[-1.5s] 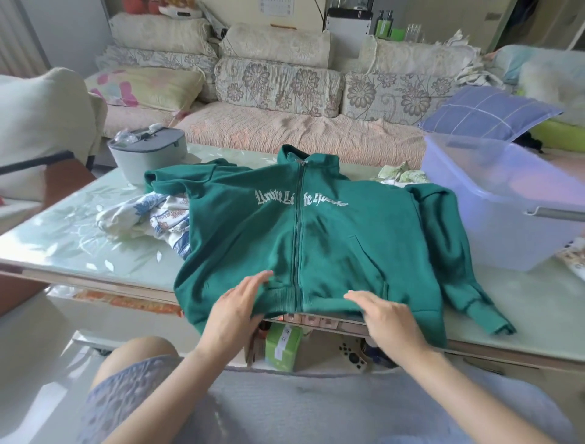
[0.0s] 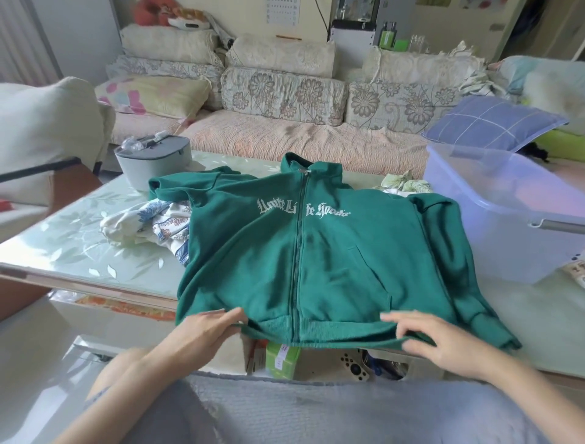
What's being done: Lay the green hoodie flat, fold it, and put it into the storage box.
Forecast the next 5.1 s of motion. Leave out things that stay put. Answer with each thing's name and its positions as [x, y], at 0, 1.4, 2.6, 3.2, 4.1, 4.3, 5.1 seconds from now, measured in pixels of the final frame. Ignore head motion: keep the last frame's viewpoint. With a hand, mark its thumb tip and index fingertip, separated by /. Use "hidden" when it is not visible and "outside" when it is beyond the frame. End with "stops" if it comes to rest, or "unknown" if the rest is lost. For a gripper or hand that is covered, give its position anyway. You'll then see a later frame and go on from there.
left hand: [245, 323]/[245, 320] [190, 285]/[191, 292] [208, 259]/[209, 239] [238, 255]/[234, 231] [268, 197]/[261, 188] [254, 179]/[264, 165] [267, 172]/[268, 165]
right hand: [398, 346]/[404, 350] [434, 319]/[421, 286] [420, 290]/[418, 263] [366, 275]/[372, 241] [325, 228]/[335, 216] [305, 211]/[310, 196] [279, 190]/[278, 179]

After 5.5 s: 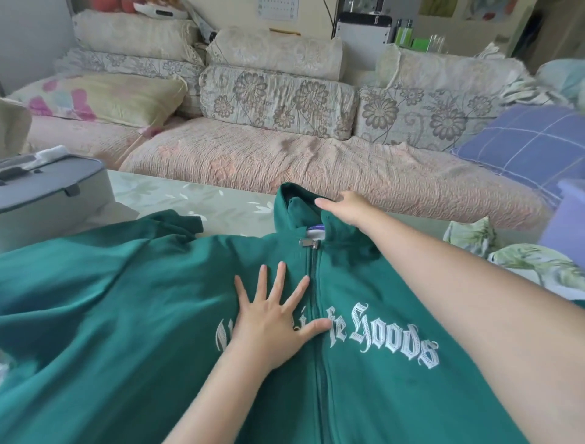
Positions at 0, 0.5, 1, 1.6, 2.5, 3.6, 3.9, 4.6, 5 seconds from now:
green zip-up hoodie: [322, 380] [321, 369] [318, 363] [335, 427] [336, 431] [340, 441] outside outside outside
left hand: [331, 321]/[308, 270] [330, 322]/[309, 270] [285, 258]/[283, 244] [301, 324]/[261, 312] [285, 396]/[289, 349] [352, 360]/[330, 312] [332, 369]/[322, 347] [338, 420]/[327, 340] [300, 380]/[298, 378]
right hand: [315, 200]/[339, 197] [283, 224]/[304, 193] [345, 160]/[370, 141] [352, 337]/[367, 378] [368, 408]/[376, 367] [382, 419]/[362, 321] [381, 429]/[355, 351] [424, 423]/[421, 368] [356, 385]/[346, 388]

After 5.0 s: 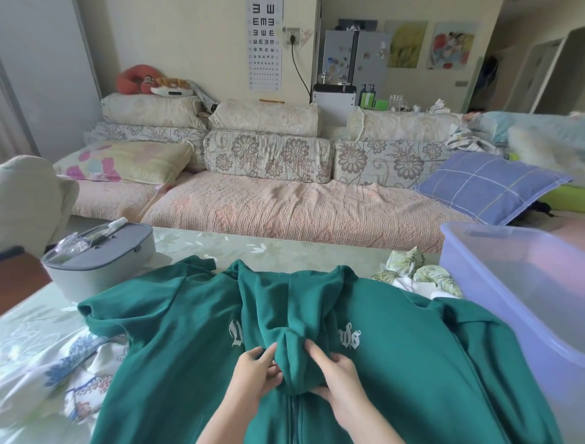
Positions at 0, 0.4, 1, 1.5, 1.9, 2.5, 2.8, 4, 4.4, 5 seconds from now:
green zip-up hoodie: [294, 379] [293, 381] [293, 382] [296, 389] [298, 409] [309, 424] [318, 437] [302, 421] [298, 417] [294, 400]
left hand: [277, 347]/[278, 350] [262, 368]/[259, 358] [282, 355]/[285, 326] [301, 376]/[296, 334] [435, 392]/[428, 361] [467, 400]/[455, 369] [456, 342]/[466, 347] [425, 412]/[401, 358] [350, 340]/[347, 311] [252, 248]/[251, 231]
right hand: [304, 344]/[304, 353] [324, 350]/[329, 344] [311, 360]/[308, 320] [321, 385]/[322, 349] outside/[540, 424] [575, 443]/outside [518, 321]/[524, 324] [426, 412]/[400, 391] [449, 432]/[471, 363] [472, 431]/[485, 429]

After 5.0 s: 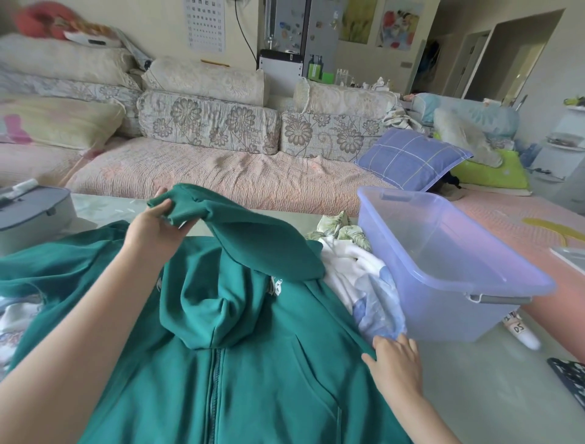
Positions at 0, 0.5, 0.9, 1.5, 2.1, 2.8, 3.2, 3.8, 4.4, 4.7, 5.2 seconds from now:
left hand: [173, 205]/[170, 187] [122, 267]/[129, 250] [138, 276]/[136, 252] [188, 280]/[183, 264] [178, 227]/[179, 229] [196, 274]/[188, 249] [155, 229]/[150, 229] [158, 243]/[132, 226] [167, 252]/[172, 235] [194, 279]/[186, 256] [197, 284]/[185, 259]
right hand: [360, 346]/[371, 344] [354, 343]/[363, 341] [356, 369]/[366, 349] [308, 279]/[305, 260] [306, 198]/[304, 203] [275, 227]/[278, 218] [282, 290]/[280, 271] [308, 294]/[302, 287] [281, 242]/[277, 237] [282, 235]/[287, 238] [289, 226]/[299, 223]

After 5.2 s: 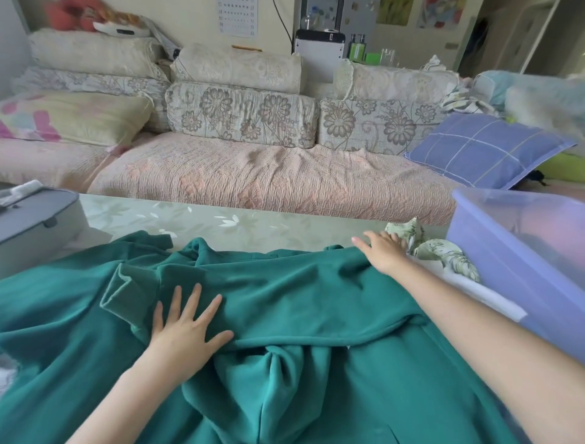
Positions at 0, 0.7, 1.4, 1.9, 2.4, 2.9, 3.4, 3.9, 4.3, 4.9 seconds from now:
green zip-up hoodie: [271, 394] [272, 346] [286, 350] [258, 366] [273, 402] [260, 389] [255, 383] [265, 376] [243, 372] [203, 359]
left hand: [235, 326]/[218, 288] [388, 244]/[367, 253] [395, 236]/[386, 221] [399, 311]/[393, 283] [253, 341]/[242, 313] [154, 319]/[164, 299] [138, 313]/[140, 310] [136, 322]/[154, 291] [11, 330]/outside [6, 348]/[19, 328]
right hand: [352, 240]/[363, 235] [423, 334]/[412, 313] [448, 353]/[440, 337] [476, 367]/[432, 354] [468, 357]/[413, 325] [250, 287]/[239, 277] [200, 276]/[199, 276] [165, 293]/[162, 269] [81, 284]/[83, 275] outside

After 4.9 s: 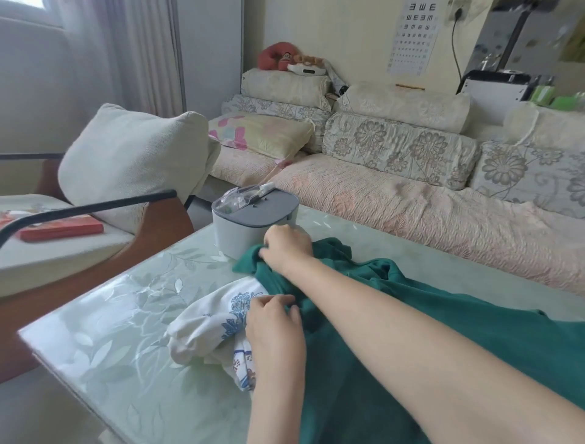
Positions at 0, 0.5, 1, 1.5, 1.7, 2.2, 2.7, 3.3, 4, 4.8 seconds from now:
green zip-up hoodie: [430, 375] [485, 405] [482, 404] [486, 428] [488, 432] [486, 434] [493, 441] [481, 437] [471, 418] [468, 421]
left hand: [289, 303]/[290, 291] [329, 311]/[320, 294] [339, 324]/[352, 307] [344, 322]/[349, 304] [355, 318]/[359, 292] [366, 334]/[379, 314] [376, 349]/[398, 353] [404, 284]/[429, 281] [393, 275]/[392, 273] [396, 301]/[381, 271]
right hand: [264, 241]/[268, 235] [416, 355]/[412, 352] [346, 270]/[357, 251] [535, 376]/[527, 352] [488, 315]/[490, 296] [468, 280]/[464, 265] outside outside outside outside/[569, 352]

